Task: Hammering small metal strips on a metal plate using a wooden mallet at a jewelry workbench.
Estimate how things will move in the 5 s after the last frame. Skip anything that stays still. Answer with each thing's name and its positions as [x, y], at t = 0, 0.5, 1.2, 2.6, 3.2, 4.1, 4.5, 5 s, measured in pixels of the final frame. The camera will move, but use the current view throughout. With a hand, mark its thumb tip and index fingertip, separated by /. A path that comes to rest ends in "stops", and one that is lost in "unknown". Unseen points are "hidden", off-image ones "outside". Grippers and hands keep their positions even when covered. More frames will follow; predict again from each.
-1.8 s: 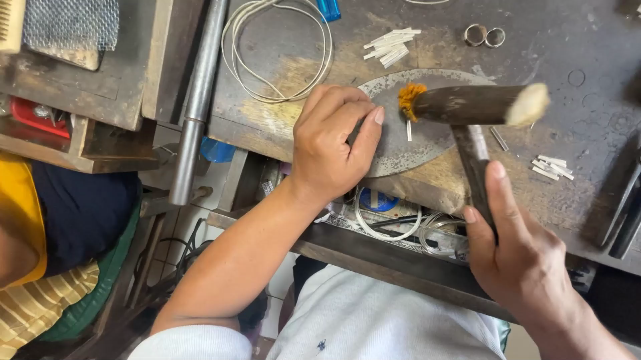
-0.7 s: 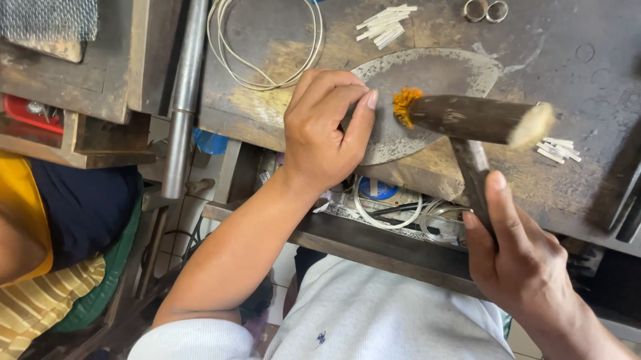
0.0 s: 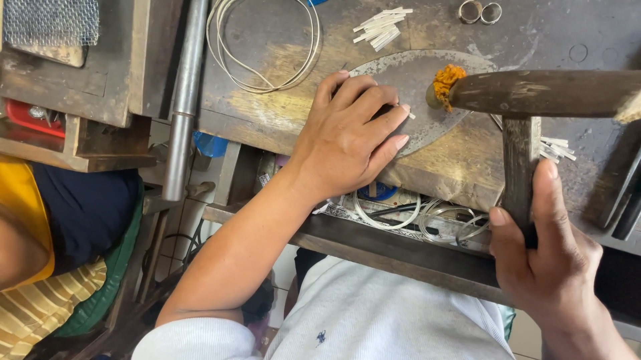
wooden mallet with orange cloth: [522, 112] [493, 117] [451, 115] [455, 119] [513, 111] [501, 78] [555, 47] [460, 108]
small silver strip: [409, 114] [399, 114] [396, 116] [396, 116] [422, 160] [462, 230] [415, 109] [410, 108]
left hand: [404, 134]/[401, 115] [381, 106]/[379, 107] [374, 101]/[373, 104] [367, 109]/[374, 101] [395, 162]/[389, 156] [437, 226]/[434, 235] [389, 118]/[383, 135] [387, 106]/[378, 124]
right hand: [503, 214]/[549, 173] [487, 211]/[528, 176] [464, 208]/[487, 163] [471, 211]/[489, 169] [498, 215]/[545, 171] [465, 213]/[530, 135] [510, 179]/[597, 126] [484, 199]/[502, 159]

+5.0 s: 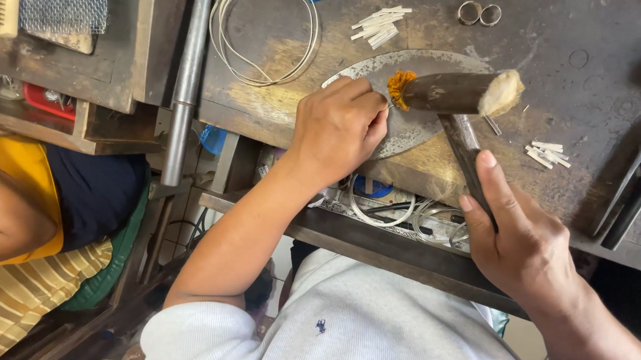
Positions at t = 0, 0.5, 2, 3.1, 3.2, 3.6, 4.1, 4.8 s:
wooden mallet with orange cloth: [453, 109] [472, 105] [476, 104] [466, 125] [471, 129] [456, 118] [469, 113] [525, 107]
small silver strip: [399, 106] [394, 105] [439, 177] [388, 112] [388, 111] [387, 111] [379, 105] [385, 110]
left hand: [379, 104]/[369, 121] [372, 103]/[366, 123] [421, 183]/[423, 183] [366, 111]/[361, 129] [368, 111]/[361, 129] [366, 112]/[361, 128] [356, 103]/[348, 128] [412, 142]/[404, 103]
right hand: [472, 200]/[489, 161] [475, 200]/[512, 163] [437, 183]/[517, 143] [473, 206]/[505, 177] [472, 207]/[509, 179] [469, 206]/[498, 170] [470, 204]/[509, 165] [498, 205]/[554, 169]

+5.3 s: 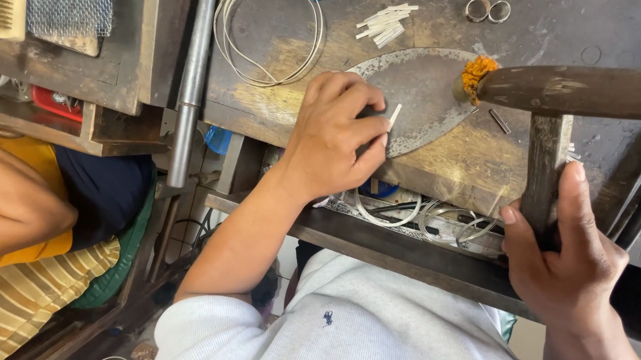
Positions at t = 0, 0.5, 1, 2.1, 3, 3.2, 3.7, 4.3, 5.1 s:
wooden mallet with orange cloth: [552, 110] [519, 113] [469, 111] [456, 126] outside outside outside outside [486, 129]
small silver strip: [395, 116] [382, 112] [378, 111] [377, 113] [414, 7] hidden hidden hidden hidden
small silver strip: hidden hidden hidden hidden hidden hidden hidden [436, 119] [391, 120]
left hand: [382, 131]/[380, 136] [385, 121]/[380, 118] [367, 105]/[373, 99] [355, 103]/[359, 91] [408, 10]/outside [524, 137]/[524, 127] [578, 155]/[544, 169] [422, 127]/[418, 128] [358, 114]/[363, 114]
right hand: [517, 208]/[576, 176] [497, 207]/[548, 173] [467, 201]/[504, 164] [462, 212]/[493, 176] [586, 203]/outside [599, 203]/outside [604, 205]/outside [624, 217]/outside [484, 213]/[519, 181]

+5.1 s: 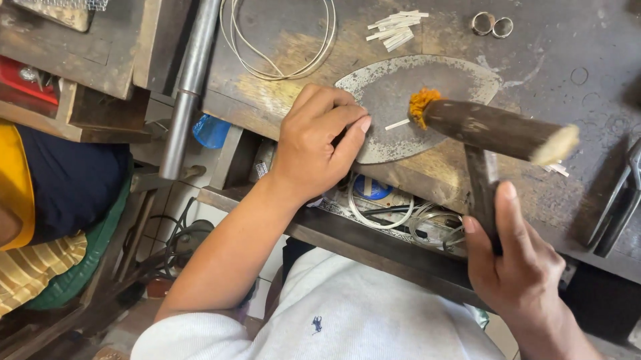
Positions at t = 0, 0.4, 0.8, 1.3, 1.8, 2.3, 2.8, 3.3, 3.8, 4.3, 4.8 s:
wooden mallet with orange cloth: [481, 141] [463, 132] [457, 142] [486, 131] [455, 123] [470, 142] [450, 145] [502, 131] [449, 116] [452, 149] [531, 65]
small silver strip: [398, 124] [398, 124] [398, 124] [406, 129] [407, 129] [406, 133] [409, 126] [413, 117] [414, 121] [414, 121] [428, 150]
left hand: [364, 117]/[368, 118] [362, 116]/[365, 119] [366, 121]/[367, 119] [392, 159]/[389, 144] [399, 167]/[399, 146] [386, 143]/[380, 132] [389, 141]/[379, 135] [410, 164]/[403, 136] [387, 135]/[380, 130] [390, 133]/[384, 129] [414, 156]/[403, 163]
right hand: [475, 221]/[511, 192] [464, 217]/[494, 183] [458, 222]/[490, 192] [475, 220]/[516, 187] [458, 213]/[488, 173] [463, 224]/[500, 192] [457, 226]/[485, 191] [480, 222]/[530, 189] [454, 208]/[483, 165] [455, 228]/[484, 195] [495, 184]/[558, 130]

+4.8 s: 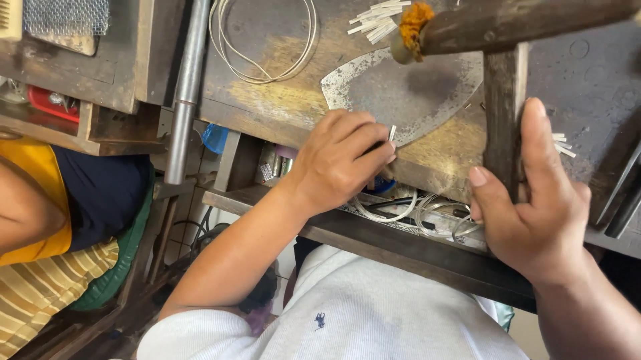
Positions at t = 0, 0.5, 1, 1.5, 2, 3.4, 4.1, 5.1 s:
wooden mallet with orange cloth: [506, 42] [496, 24] [479, 32] [497, 49] [462, 111] [464, 59] [523, 17] [477, 106]
small silver strip: [392, 135] [445, 166] [436, 174] [389, 103] [385, 107] [423, 155] [397, 118] [392, 107]
left hand: [393, 144]/[383, 151] [424, 167]/[425, 165] [412, 172]/[414, 178] [369, 111]/[367, 119] [365, 107]/[361, 123] [416, 151]/[409, 167] [384, 125]/[382, 134] [372, 107]/[365, 125]
right hand: [483, 166]/[539, 106] [449, 168]/[512, 80] [448, 176]/[510, 95] [480, 169]/[533, 116] [473, 198]/[507, 161] [440, 152]/[498, 122] [465, 150]/[541, 100] [480, 195]/[517, 162]

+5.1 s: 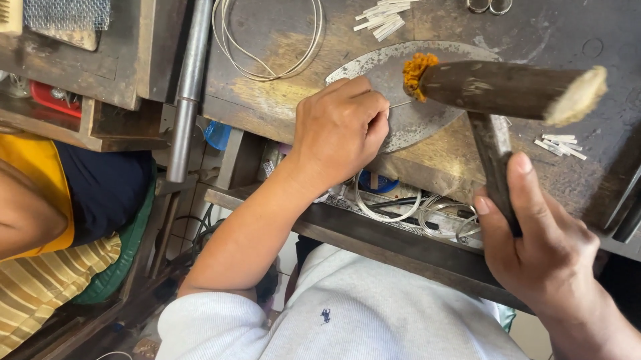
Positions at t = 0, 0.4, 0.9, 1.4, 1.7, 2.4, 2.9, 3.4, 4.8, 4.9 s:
wooden mallet with orange cloth: [486, 106] [452, 105] [505, 100] [454, 102] [441, 118] [418, 120] [441, 99] [417, 122] [571, 38] [568, 39]
small silver strip: [399, 105] [391, 107] [394, 101] [386, 105] [386, 105] [386, 105] [386, 105] hidden [383, 13] [382, 12]
left hand: [378, 105]/[370, 123] [380, 109]/[374, 118] [376, 111]/[380, 114] [346, 79]/[354, 76] [344, 75]/[352, 72] [344, 70]/[354, 71] [344, 71]/[354, 73] [341, 74]/[350, 66] [393, 11]/[390, 3] [401, 18]/outside
right hand: [486, 196]/[526, 164] [471, 196]/[494, 156] [493, 197]/[537, 161] [470, 189]/[491, 150] [460, 197]/[476, 158] [449, 201]/[464, 156] [460, 195]/[482, 146] [449, 203]/[466, 163] [522, 174]/[589, 104] [517, 174]/[583, 103]

